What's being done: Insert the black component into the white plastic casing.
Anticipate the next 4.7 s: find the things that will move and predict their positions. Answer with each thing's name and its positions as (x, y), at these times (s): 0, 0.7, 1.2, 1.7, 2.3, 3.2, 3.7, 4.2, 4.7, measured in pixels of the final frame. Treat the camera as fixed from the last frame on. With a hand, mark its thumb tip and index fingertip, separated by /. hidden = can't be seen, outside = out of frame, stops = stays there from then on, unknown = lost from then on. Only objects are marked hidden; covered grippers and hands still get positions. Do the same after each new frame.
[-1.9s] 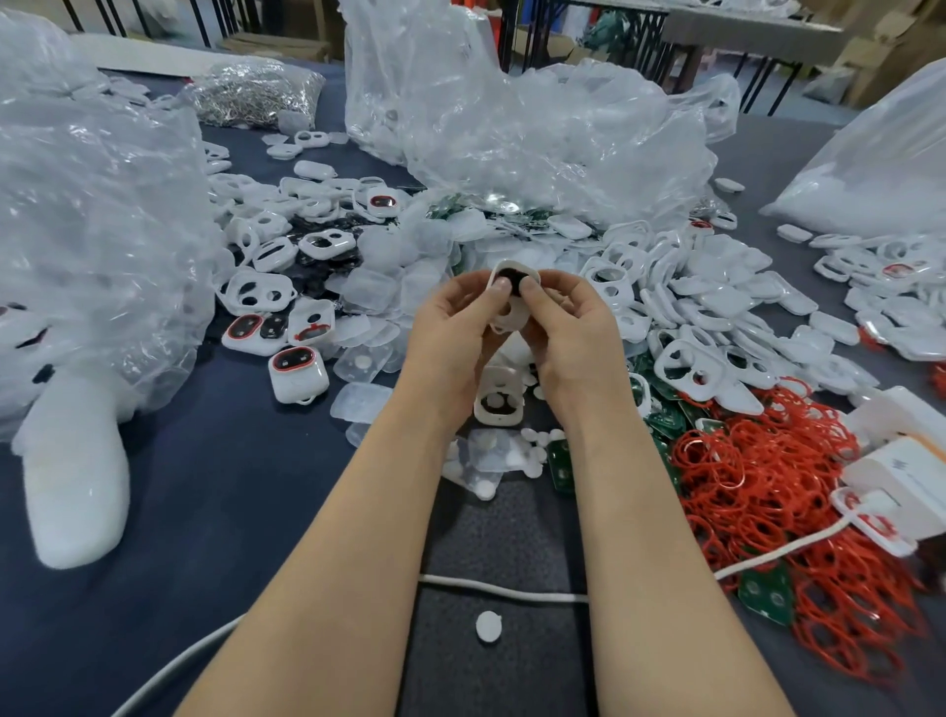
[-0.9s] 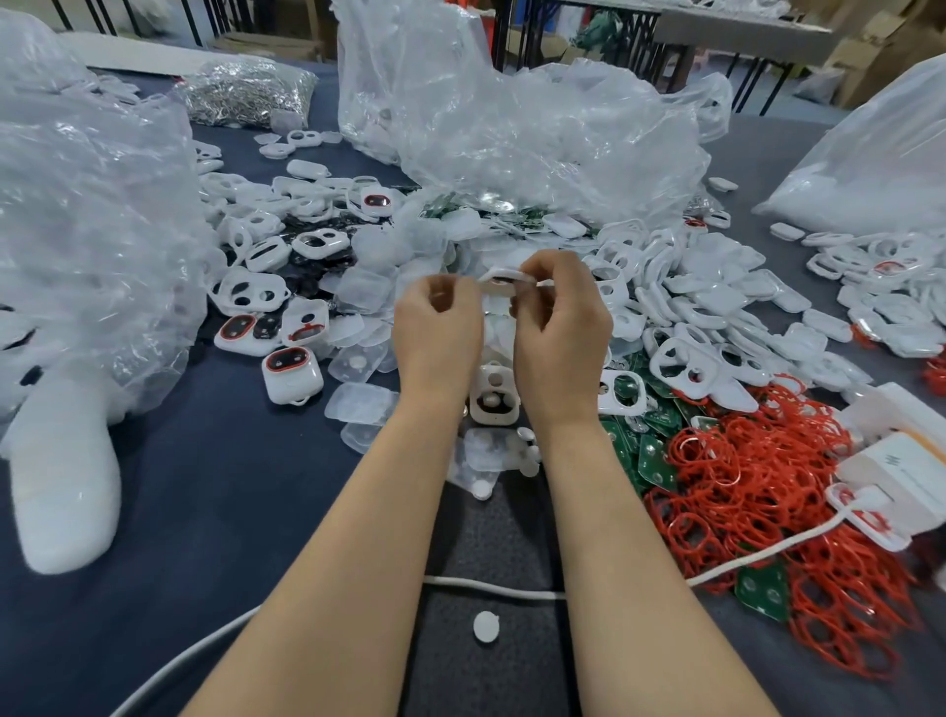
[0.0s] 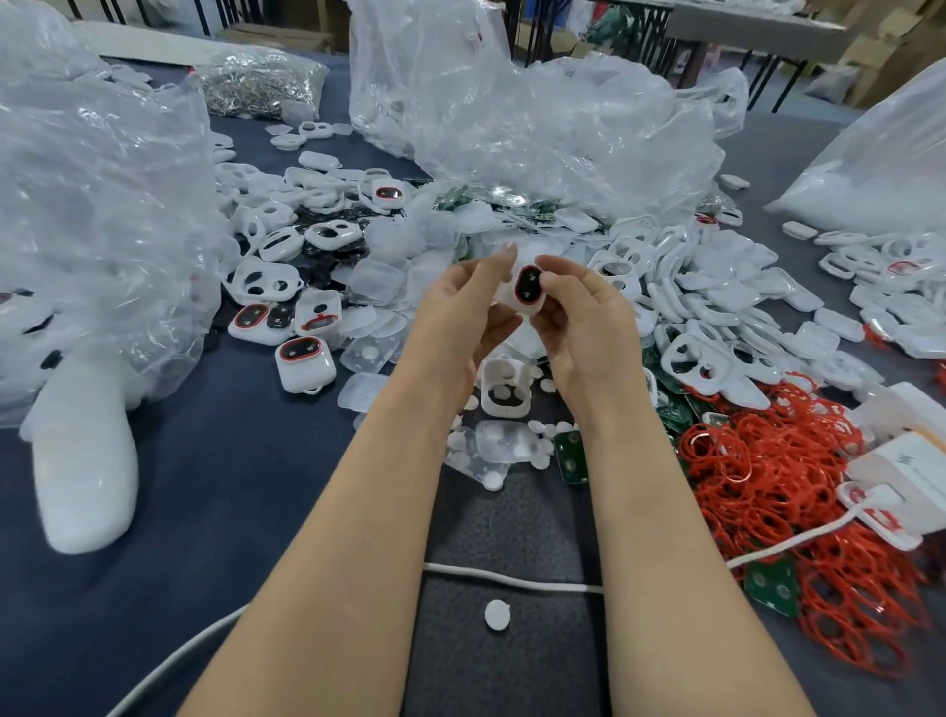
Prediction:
white plastic casing with red trim: (522, 288) (522, 287) (507, 282) (498, 291) (491, 295) (484, 290) (508, 279) (521, 292) (530, 282)
black oval component: (528, 285) (526, 267) (504, 276) (513, 279) (522, 284) (520, 292) (551, 286) (520, 279) (530, 266)
left hand: (515, 256)/(515, 269) (510, 273)/(520, 270) (507, 267)/(509, 267) (496, 270)/(500, 272) (493, 273)/(477, 282) (471, 263)/(492, 270) (495, 264)/(508, 263) (518, 277)/(525, 274) (516, 262)/(521, 264)
right hand: (539, 276)/(536, 260) (547, 263)/(534, 260) (516, 272)/(506, 269) (514, 285)/(497, 270) (532, 278)/(523, 275) (524, 265)/(513, 273) (564, 285)/(550, 262) (533, 273)/(528, 269) (543, 264)/(533, 261)

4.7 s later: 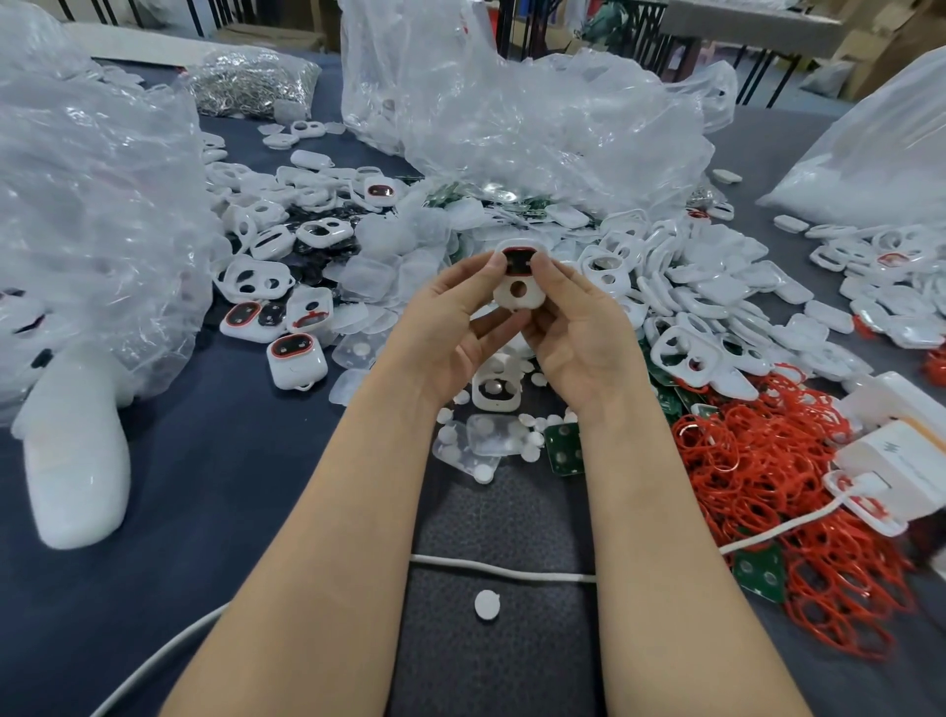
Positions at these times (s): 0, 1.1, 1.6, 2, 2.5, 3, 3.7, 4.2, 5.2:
white plastic casing with red trim: (519, 276) (519, 266) (494, 277) (508, 285) (524, 280) (514, 287) (486, 288) (477, 276) (479, 275)
black oval component: (519, 260) (519, 267) (488, 287) (493, 294) (518, 274) (521, 273) (527, 258) (513, 253) (523, 261)
left hand: (505, 257)/(510, 259) (497, 260)/(506, 270) (478, 282)/(478, 265) (486, 279)/(506, 265) (508, 277)/(506, 271) (514, 260)/(519, 257) (481, 287)/(478, 271) (469, 270)/(472, 252) (472, 262)/(468, 250)
right hand: (532, 259)/(522, 255) (531, 256)/(526, 254) (522, 276)/(519, 249) (512, 284)/(527, 243) (524, 283)/(534, 276) (526, 271)/(523, 255) (530, 259)/(535, 243) (517, 268)/(525, 256) (529, 268)/(546, 241)

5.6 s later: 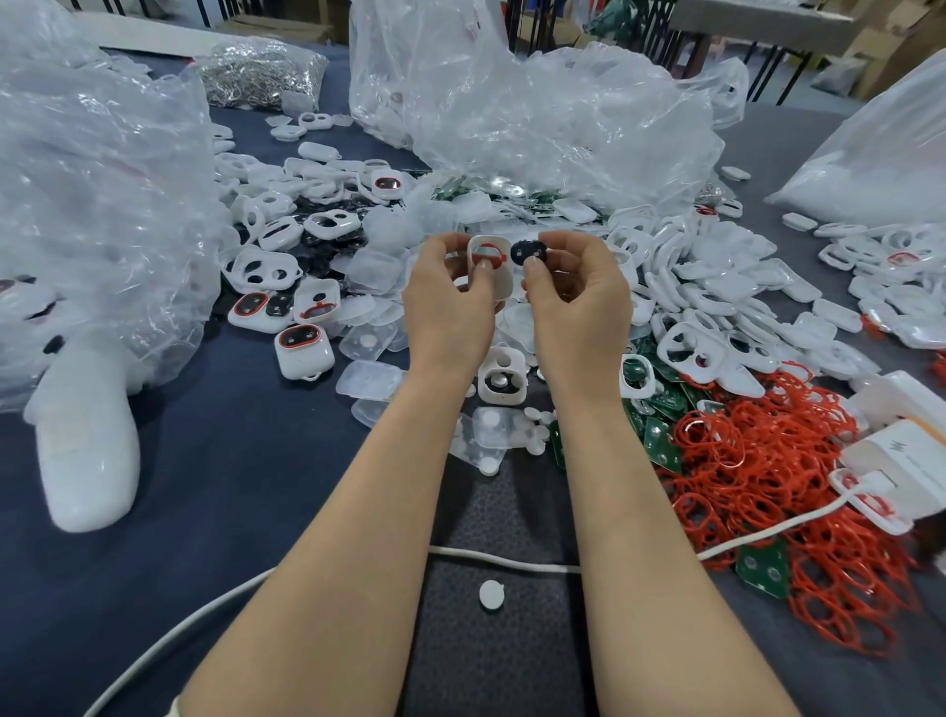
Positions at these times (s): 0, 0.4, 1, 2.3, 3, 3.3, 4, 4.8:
white plastic casing with red trim: (491, 266) (494, 267) (498, 268) (498, 263) (511, 267) (508, 277) (515, 276) (507, 248)
black oval component: (528, 253) (530, 251) (539, 243) (523, 266) (513, 262) (509, 261) (515, 265) (509, 238)
left hand: (482, 255)/(477, 241) (485, 259)/(481, 243) (490, 260)/(484, 245) (492, 256)/(491, 238) (512, 267)/(522, 253) (499, 263)/(502, 256) (506, 270)/(518, 255) (491, 248)/(487, 232)
right hand: (534, 258)/(537, 240) (530, 263)/(545, 251) (535, 257)/(549, 257) (517, 272)/(518, 247) (519, 268)/(520, 247) (520, 273)/(524, 241) (531, 266)/(537, 268) (533, 274)/(529, 252)

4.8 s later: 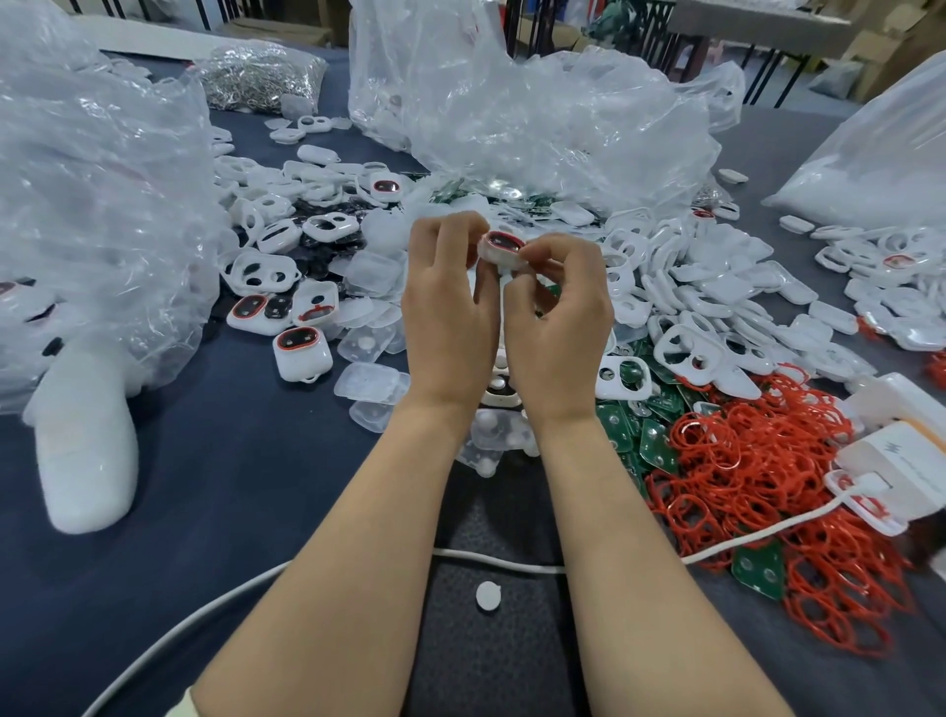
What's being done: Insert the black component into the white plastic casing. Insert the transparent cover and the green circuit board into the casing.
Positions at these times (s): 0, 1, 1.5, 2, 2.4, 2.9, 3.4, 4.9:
white plastic casing with red trim: (504, 251) (502, 255) (533, 256) (519, 267) (536, 268) (469, 259) (441, 251) (495, 274)
black oval component: (506, 241) (499, 249) (511, 248) (524, 247) (533, 251) (469, 249) (438, 240) (497, 262)
small white round button: hidden hidden hidden hidden hidden hidden (470, 381) (500, 287)
left hand: (487, 250)/(484, 235) (497, 253)/(494, 255) (508, 242)/(547, 271) (412, 239)/(462, 256) (496, 229)/(523, 260) (463, 252)/(475, 256) (423, 240)/(432, 235) (479, 269)/(491, 259)
right hand: (530, 277)/(526, 254) (521, 277)/(502, 251) (529, 251)/(531, 250) (532, 261)/(531, 260) (540, 250)/(533, 261) (492, 273)/(477, 249) (465, 391)/(453, 381) (511, 279)/(507, 281)

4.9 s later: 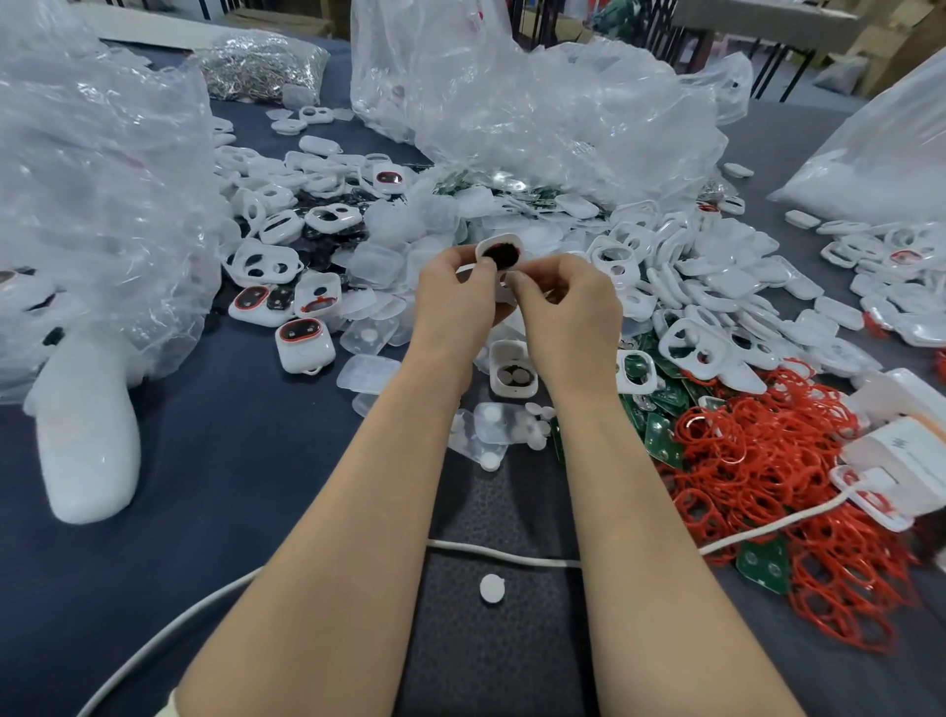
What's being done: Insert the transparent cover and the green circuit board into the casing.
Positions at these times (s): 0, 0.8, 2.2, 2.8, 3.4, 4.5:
white plastic casing with red trim: (500, 266) (518, 259) (479, 271) (486, 267) (498, 270) (516, 274)
black oval component: (501, 254) (515, 250) (476, 262) (482, 256) (495, 261) (516, 261)
transparent plastic cover: hidden hidden (536, 286) (557, 254) (526, 255) (516, 272)
left hand: (483, 261)/(495, 251) (520, 262)/(512, 246) (475, 281)/(470, 253) (481, 273)/(476, 247) (488, 266)/(490, 250) (506, 259)/(516, 253)
right hand: (515, 271)/(511, 273) (526, 271)/(536, 268) (535, 293)/(546, 272) (562, 253)/(566, 258) (542, 240)/(534, 228) (536, 261)/(540, 266)

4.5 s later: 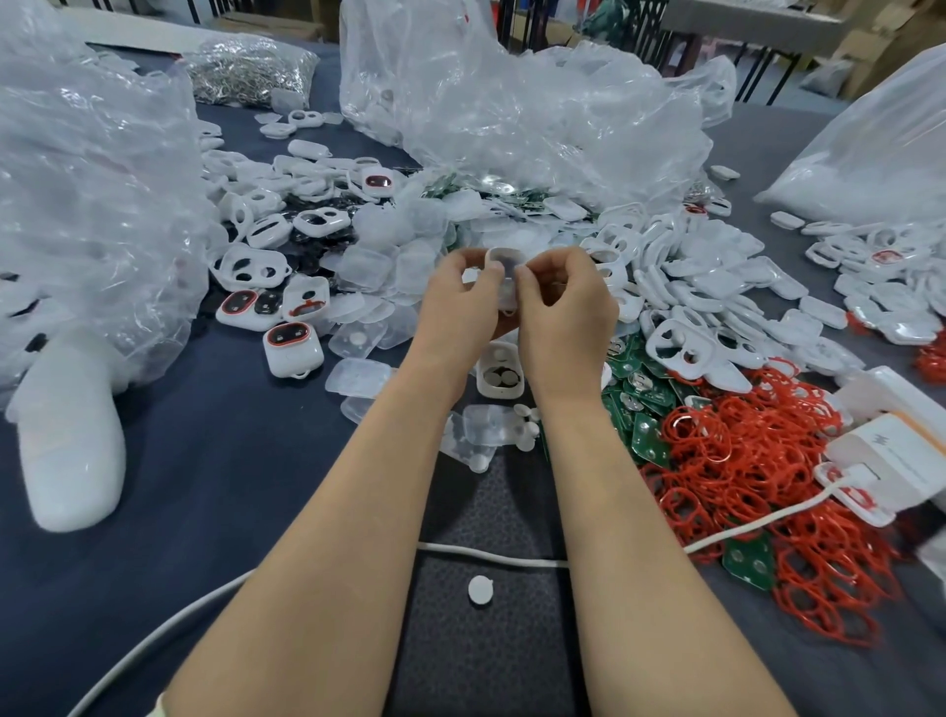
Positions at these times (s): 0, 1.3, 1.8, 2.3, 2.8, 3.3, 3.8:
white plastic casing with red trim: (504, 276) (475, 277) (471, 276) (469, 276) (481, 280) (493, 278) (454, 256)
black oval component: (504, 263) (472, 266) (469, 266) (466, 266) (480, 269) (489, 270) (450, 247)
transparent plastic cover: (504, 275) (475, 275) (471, 275) (469, 275) (481, 278) (491, 277) (454, 256)
green circuit board: hidden hidden (536, 327) (532, 319) (557, 257) (522, 273) (548, 281)
left hand: (494, 261)/(504, 256) (472, 269)/(467, 256) (470, 271)/(464, 251) (466, 270)/(460, 251) (475, 267)/(474, 258) (493, 279)/(491, 253) (452, 255)/(445, 235)
right hand: (523, 263)/(528, 269) (552, 285)/(563, 274) (562, 272)/(545, 259) (515, 318)/(534, 299) (566, 253)/(583, 255) (525, 268)/(538, 254) (551, 270)/(564, 268)

